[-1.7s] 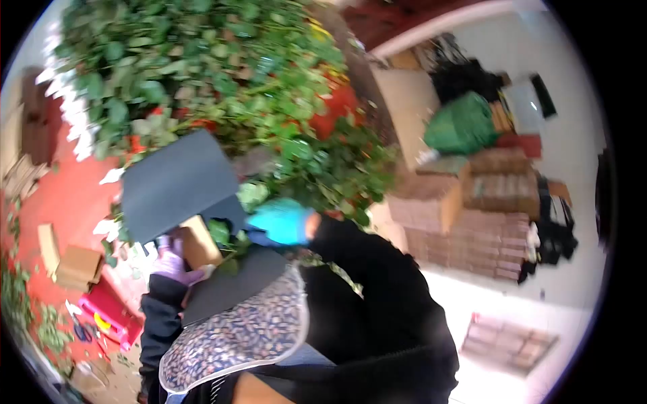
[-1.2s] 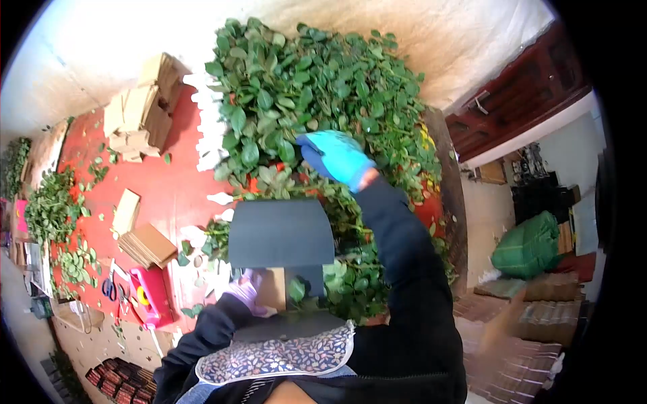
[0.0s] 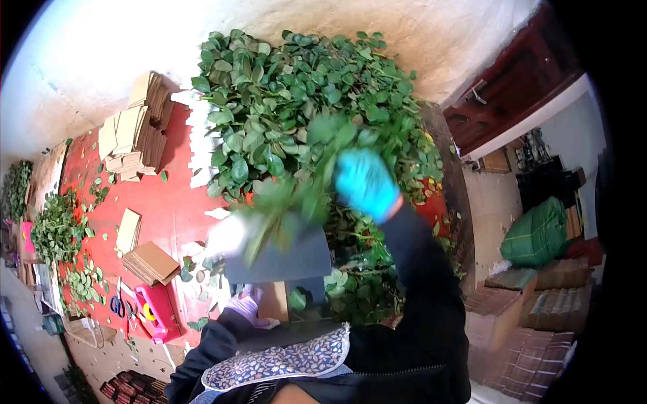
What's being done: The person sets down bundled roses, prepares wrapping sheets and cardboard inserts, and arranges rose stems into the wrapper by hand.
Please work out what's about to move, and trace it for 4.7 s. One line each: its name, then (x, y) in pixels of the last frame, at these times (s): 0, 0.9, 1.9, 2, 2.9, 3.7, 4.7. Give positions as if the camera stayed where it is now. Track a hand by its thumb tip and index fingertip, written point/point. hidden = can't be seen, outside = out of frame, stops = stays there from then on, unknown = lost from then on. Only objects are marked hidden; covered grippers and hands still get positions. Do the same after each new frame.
brown cardboard insert: (272, 301) (259, 294) stops
leafy rose stem: (298, 197) (310, 302) (316, 308) stops
small bunch of leafy roses: hidden hidden hidden hidden (262, 122) (264, 97) (253, 121)
left hand: (272, 320)/(262, 283) (262, 324)/(259, 282) (267, 318)/(265, 312) stops
right hand: (345, 187)/(343, 186) (337, 305)/(337, 299) (281, 170)/(274, 143) (286, 156)/(280, 126) (294, 150)/(290, 135) (305, 101)/(301, 95) (287, 140)/(285, 112)

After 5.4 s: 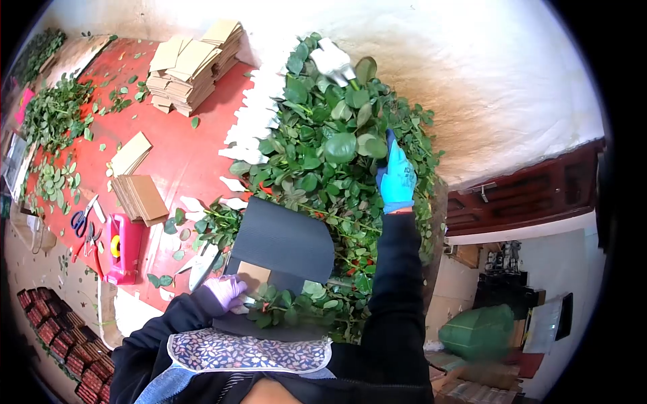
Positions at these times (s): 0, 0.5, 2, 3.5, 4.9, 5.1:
small bunch of leafy roses: (359, 121) (450, 116) (296, 293) (270, 313) stops
left hand: (242, 302)/(244, 292) (242, 298)/(245, 289) (232, 298)/(248, 280) (239, 292)/(245, 283) stops
right hand: (383, 164)/(390, 134) (447, 170)/(458, 148) (330, 296)/(326, 298) (351, 164)/(356, 147) (269, 288)/(271, 274) (272, 288)/(273, 280)

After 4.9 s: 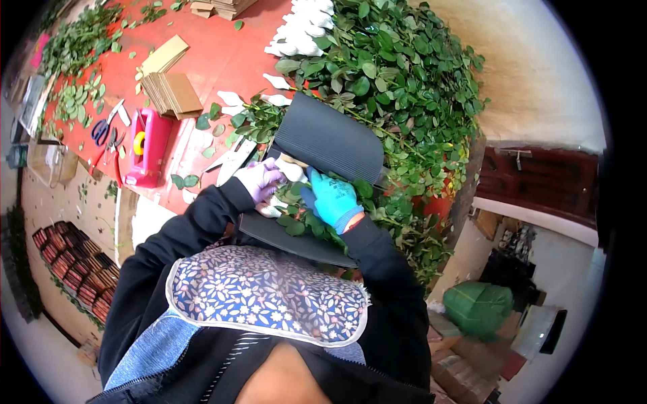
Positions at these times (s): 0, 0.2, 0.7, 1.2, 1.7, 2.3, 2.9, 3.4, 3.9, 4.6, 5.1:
white mesh bud sleeve: (291, 172) (292, 175) (292, 174) (290, 181) (235, 171) hidden hidden hidden hidden hidden hidden
white mesh bud sleeve: hidden hidden hidden hidden hidden hidden (263, 181) (267, 182) (226, 164) hidden hidden
left hand: (273, 188)/(281, 181) (274, 190)/(284, 180) (274, 187)/(280, 179) (277, 178)/(276, 173) (226, 153)/(225, 153) (289, 182)/(299, 179) (240, 159)/(243, 157) (264, 178)/(264, 171) (221, 151)/(218, 155) (291, 210)/(292, 204) (277, 202)/(280, 202)
right hand: (310, 190)/(313, 175) (312, 191)/(314, 183) (313, 194)/(313, 180) (309, 198)/(310, 184) (312, 190)/(313, 186) (312, 190)/(314, 177) (312, 185)/(308, 178) (315, 203)/(312, 187) (314, 196)/(314, 188) (309, 218)/(309, 197) (313, 212)/(314, 211)

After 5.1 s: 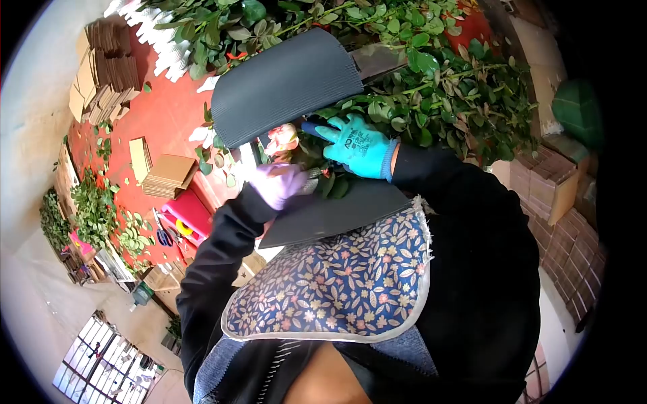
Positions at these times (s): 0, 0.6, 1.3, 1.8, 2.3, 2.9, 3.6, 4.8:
small bunch of leafy roses: (336, 172) (318, 169) (329, 149) (328, 147) (322, 152) (327, 152) (334, 145) (346, 163)
left hand: (298, 180)/(300, 178) (257, 262)/(254, 260) (282, 198)/(278, 196) (260, 223)/(270, 209) (287, 207)/(298, 197) (255, 202)/(262, 198) (289, 205)/(296, 199) (292, 184)/(295, 169)
right hand: (339, 156)/(340, 153) (333, 180)/(317, 166) (328, 177)/(331, 176) (325, 180)/(330, 176) (308, 177)/(311, 168) (318, 188)/(321, 181) (316, 180)/(324, 171) (319, 161)/(315, 153)

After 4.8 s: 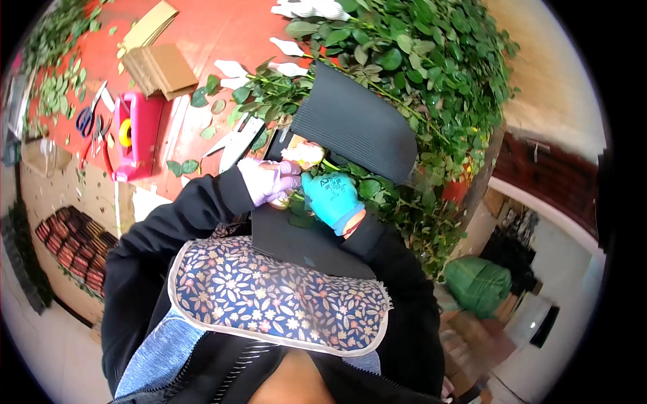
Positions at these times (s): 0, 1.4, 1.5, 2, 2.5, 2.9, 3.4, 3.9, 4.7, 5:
black corrugated wrapping sheet: (339, 154) (339, 154) (339, 154) (339, 154) (339, 154) (339, 154) (309, 199) (309, 184) (324, 196) (314, 198)
brown cardboard insert: hidden hidden hidden hidden (179, 69) (179, 69) (179, 69) (174, 70) (303, 174) (295, 174)
leafy rose stem with pink bloom: (346, 174) (342, 169) (343, 168) (333, 164) (340, 171) (341, 162) hidden hidden hidden hidden
left hand: (283, 192)/(297, 184) (286, 187)/(299, 173) (287, 186)/(299, 172) (287, 187)/(300, 173) (284, 188)/(302, 154) (283, 183)/(302, 149) (276, 170)/(293, 153) (173, 62)/(142, 50) (287, 178)/(282, 166) (283, 191)/(269, 172)
right hand: (311, 190)/(312, 183) (323, 164)/(330, 155) (323, 165)/(329, 157) (322, 158)/(326, 153) (326, 169)/(328, 159) (440, 174)/(443, 133) (319, 186)/(319, 164) (307, 195)/(313, 166) (327, 213)/(328, 186) (294, 207)/(296, 171)

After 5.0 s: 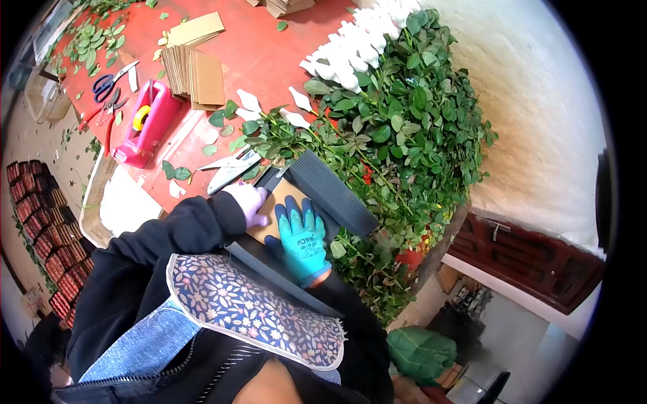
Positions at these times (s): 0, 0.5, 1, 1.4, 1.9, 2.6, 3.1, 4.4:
black corrugated wrapping sheet: (293, 232) (293, 236) (316, 234) stops
brown cardboard insert: (278, 210) (283, 211) (281, 212) (280, 211) (293, 209) (279, 207) stops
leafy rose stem with white sleeve: hidden hidden hidden hidden hidden (380, 124) (386, 134) (369, 218)
left hand: (265, 221)/(257, 202) (262, 214)/(265, 206) (255, 204)/(268, 191) (258, 216)/(279, 192) (270, 221)/(298, 190) (265, 221)/(292, 187) (265, 228)/(289, 198) (269, 200)/(289, 195)
right hand: (270, 238)/(281, 206) (269, 235)/(282, 204) (275, 235)/(288, 202) (278, 235)/(289, 205) (282, 238)/(285, 215) (394, 133)/(403, 116) (409, 159)/(417, 144) (412, 267)/(409, 246)

